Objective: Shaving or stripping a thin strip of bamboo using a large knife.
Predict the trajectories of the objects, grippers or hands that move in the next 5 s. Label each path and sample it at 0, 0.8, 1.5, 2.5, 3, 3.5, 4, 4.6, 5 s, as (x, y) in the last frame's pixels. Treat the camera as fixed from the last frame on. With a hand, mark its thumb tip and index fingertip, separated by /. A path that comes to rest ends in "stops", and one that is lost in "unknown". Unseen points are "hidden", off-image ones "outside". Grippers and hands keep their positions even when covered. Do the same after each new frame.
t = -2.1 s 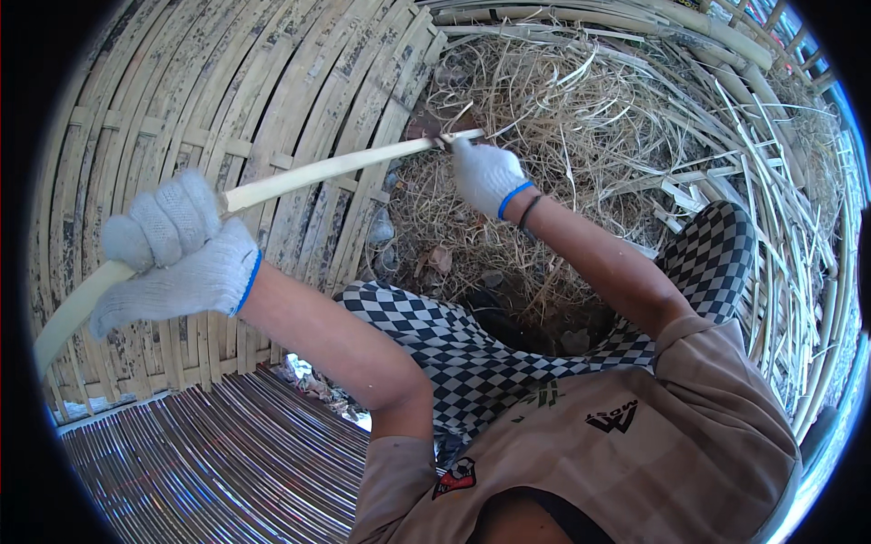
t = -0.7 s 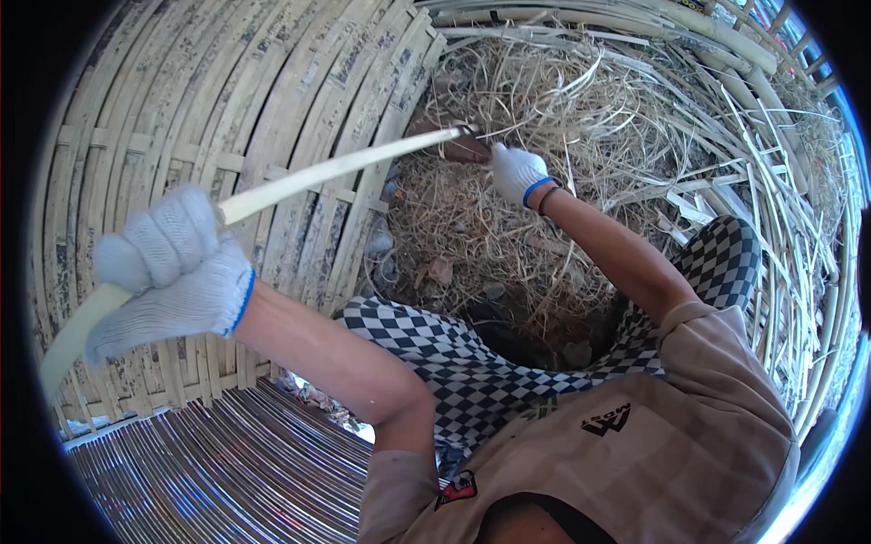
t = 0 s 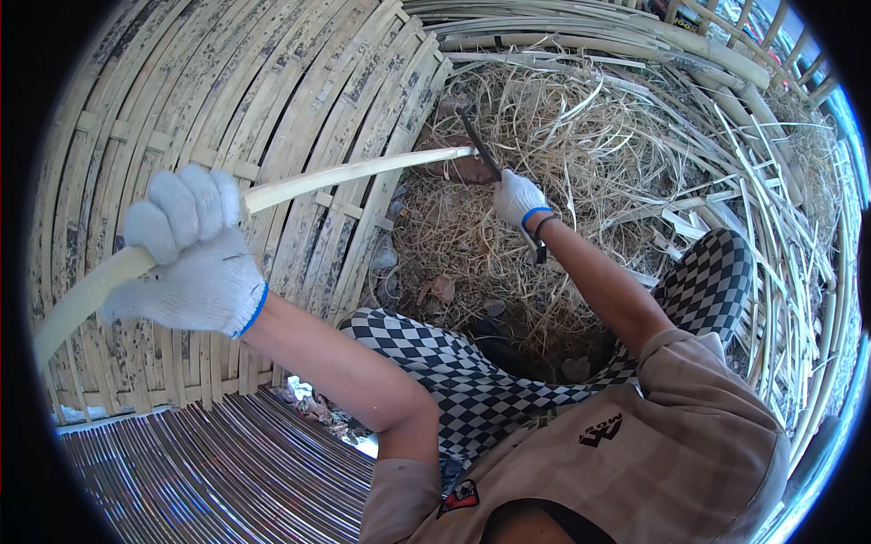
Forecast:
long thin bamboo strip: (286, 189) (99, 253) (96, 268) (243, 214) (245, 224) (248, 226) (251, 218) (254, 223) (259, 207)
large dark-bladed knife: (485, 152) (312, 129) (326, 141) (328, 166) (344, 167) (356, 167) (443, 144) (473, 154) (451, 147)
left hand: (98, 327)/(172, 271) (105, 295)/(175, 220) (101, 301)/(174, 222) (122, 296)/(166, 280) (125, 309)/(169, 292) (124, 307)/(166, 295) (116, 306)/(159, 291) (118, 317)/(161, 300) (113, 308)/(158, 295)
right hand: (498, 184)/(505, 182) (403, 195)/(417, 174) (405, 200)/(422, 180) (379, 229)/(386, 213) (392, 227)/(394, 205) (413, 210)/(416, 197) (466, 185)/(471, 176) (481, 186)/(484, 177) (478, 185)/(484, 182)

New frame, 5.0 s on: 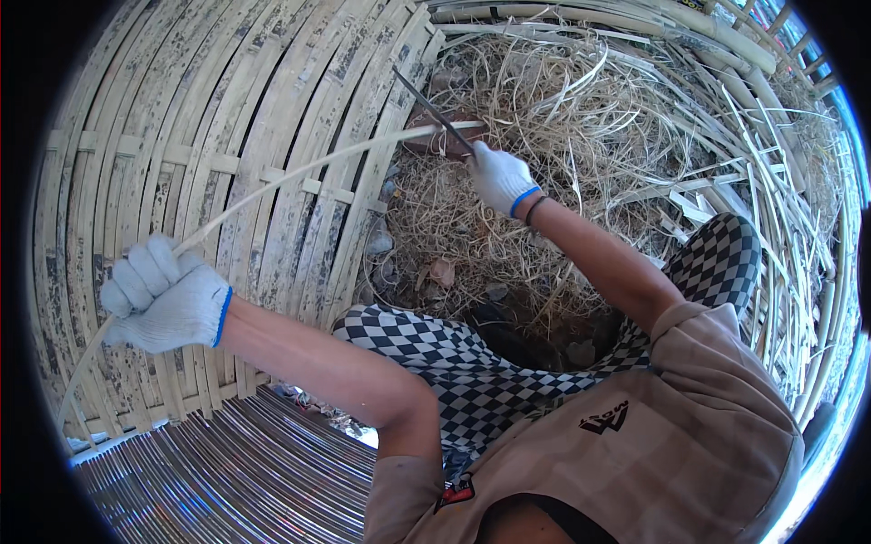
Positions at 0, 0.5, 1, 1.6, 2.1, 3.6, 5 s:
long thin bamboo strip: (238, 207) (242, 210) (230, 231) (232, 224) (228, 251) (258, 236) (264, 230)
large dark-bladed knife: (446, 124) (437, 124) (405, 142) (493, 135) (486, 155) (452, 114) (438, 139)
left hand: (98, 340)/(139, 321) (96, 344)/(139, 329) (117, 338)/(155, 319) (105, 367)/(142, 329) (106, 406)/(144, 333) (110, 416)/(153, 347) unknown
right hand: (476, 164)/(482, 161) (483, 165)/(487, 158) (464, 186)/(473, 173) (505, 166)/(510, 164) (501, 194)/(506, 190) (468, 165)/(474, 155) (467, 173)/(469, 158)

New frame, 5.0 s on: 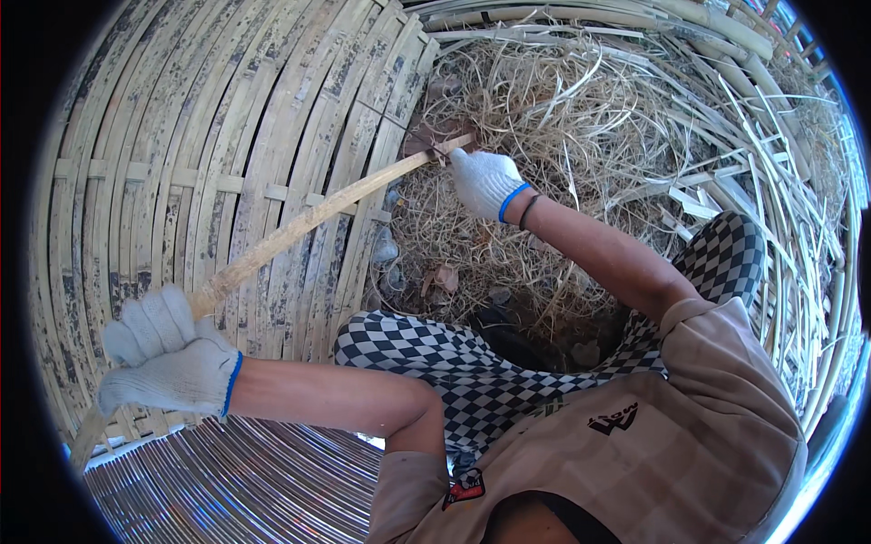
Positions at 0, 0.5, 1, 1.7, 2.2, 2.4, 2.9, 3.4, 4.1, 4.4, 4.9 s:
long thin bamboo strip: (265, 250) (269, 248) (270, 259) (262, 290) (262, 289) (247, 279) (208, 342) (485, 180) (585, 176) (585, 177) (578, 183)
large dark-bladed knife: (433, 150) (432, 155) (466, 142) (394, 176) (489, 147) (498, 146) (518, 227) (550, 269) stops
left hand: (88, 403)/(149, 366) (90, 395)/(153, 369) (107, 420)/(154, 381) (134, 447)/(173, 394) (136, 435)/(172, 387) (121, 405)/(168, 371) (171, 492)/(182, 449) (308, 249)/(366, 234) (524, 233)/(500, 195) (527, 230)/(515, 204) (524, 226)/(512, 205)
right hand: (463, 181)/(465, 167) (466, 174)/(474, 167) (479, 169)/(482, 165) (461, 196)/(466, 188) (497, 178)/(502, 175) (511, 172)/(519, 173) (508, 190)/(505, 172) (653, 129)/(619, 116) (644, 161)/(612, 151) (640, 169)/(606, 158) (629, 178)/(617, 185)

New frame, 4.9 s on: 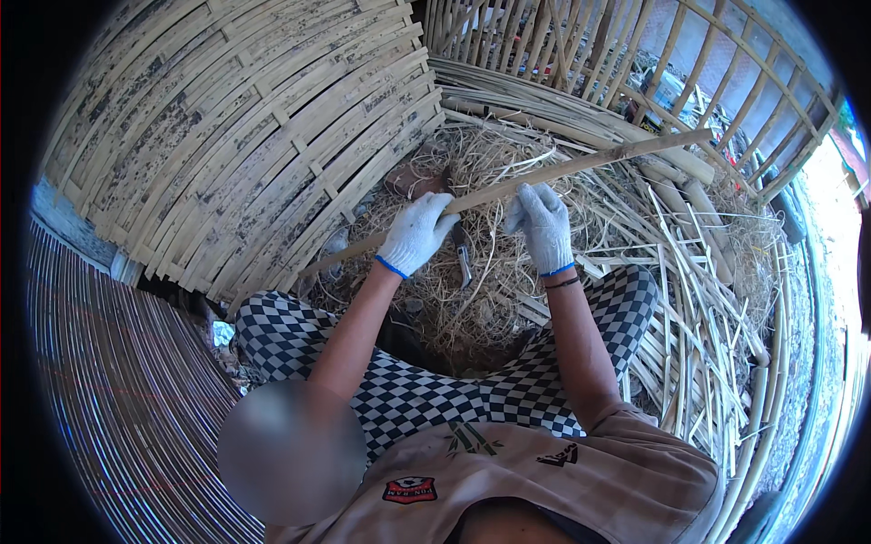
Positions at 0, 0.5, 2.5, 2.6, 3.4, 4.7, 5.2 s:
long thin bamboo strip: (493, 192) (337, 104) (277, 114) (278, 113) (312, 119) (331, 124) (320, 120)
large dark-bladed knife: (459, 231) (459, 231) (453, 189) (450, 185) (377, 143) (395, 157) (388, 153)
left hand: (451, 217)/(447, 200) (341, 74)/(337, 78) (177, 80)/(230, 66) (177, 80)/(232, 67) (259, 51)/(305, 65) (281, 26)/(319, 52) (249, 31)/(291, 59)
right hand: (525, 190)/(517, 196) (482, 220)/(477, 220) (461, 220)/(468, 226) (461, 215)/(469, 222) (411, 202)/(421, 182) (414, 190)/(425, 177) (421, 197)/(427, 184)

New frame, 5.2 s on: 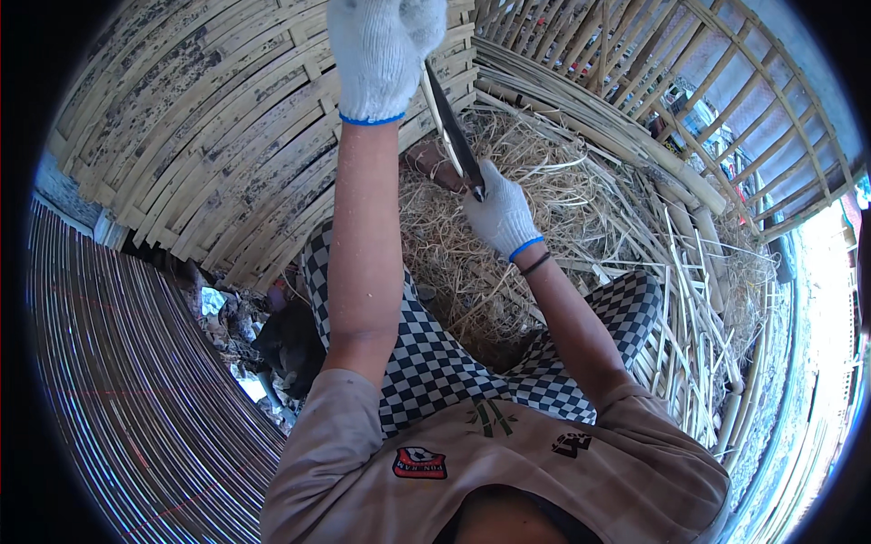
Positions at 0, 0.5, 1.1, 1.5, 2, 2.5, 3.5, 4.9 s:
long thin bamboo strip: (429, 95) (439, 107) (443, 91) (420, 64) (372, 67) (356, 73) (331, 91) outside
large dark-bladed knife: (457, 140) (467, 139) (474, 152) (446, 128) (409, 116) (412, 129) (432, 152) (462, 125)
left hand: outside/(403, 3) outside/(434, 2) outside outside/(337, 19) (194, 22)/(279, 37) (185, 26)/(264, 49) (151, 55)/(230, 55) outside/(457, 45)
right hand: (471, 190)/(479, 176) (470, 181)/(478, 165) (473, 197)/(482, 187) (449, 192)/(459, 176) (428, 187)/(436, 169) (430, 194)/(436, 183) (445, 194)/(450, 187) (479, 164)/(486, 171)

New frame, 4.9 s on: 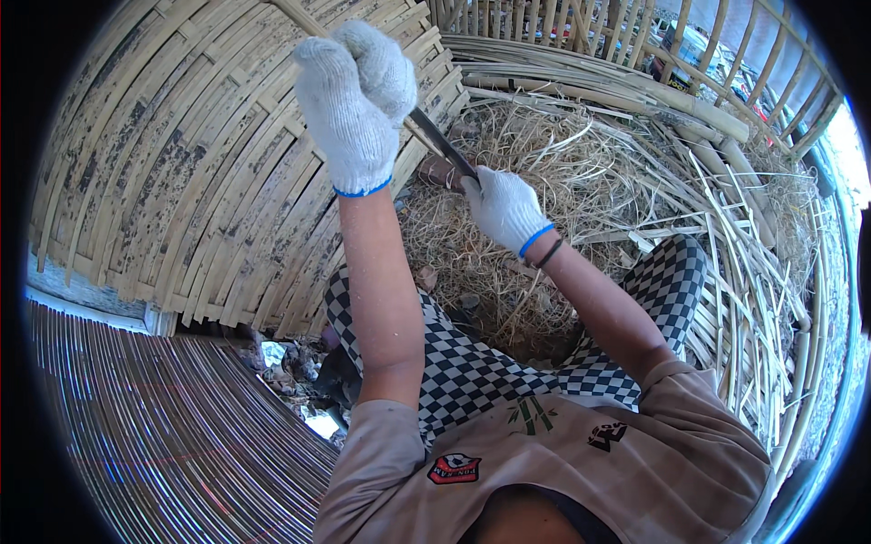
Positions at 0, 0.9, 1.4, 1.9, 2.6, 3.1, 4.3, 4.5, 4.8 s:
long thin bamboo strip: (313, 27) (265, 40) (342, 118) (334, 134) (315, 137) (303, 154) (317, 120) (317, 126) (314, 139)
large dark-bladed knife: (438, 139) (421, 128) (378, 132) (406, 151) (394, 156) (425, 157) (391, 130) (396, 139) (366, 148)
left hand: (280, 56)/(364, 87) (223, 71)/(306, 86) (193, 116)/(267, 116) (174, 137)/(246, 137) (165, 150)/(232, 146) (153, 172)/(216, 165) (187, 92)/(241, 121) (190, 98)/(241, 130) (165, 128)/(224, 148)
right hand: (466, 172)/(479, 175) (459, 176)/(467, 175) (434, 190)/(449, 190) (434, 189)/(444, 189) (432, 200)/(441, 200) (451, 203)/(457, 198) (432, 184)/(441, 186) (422, 180)/(436, 186) (414, 200)/(423, 203)

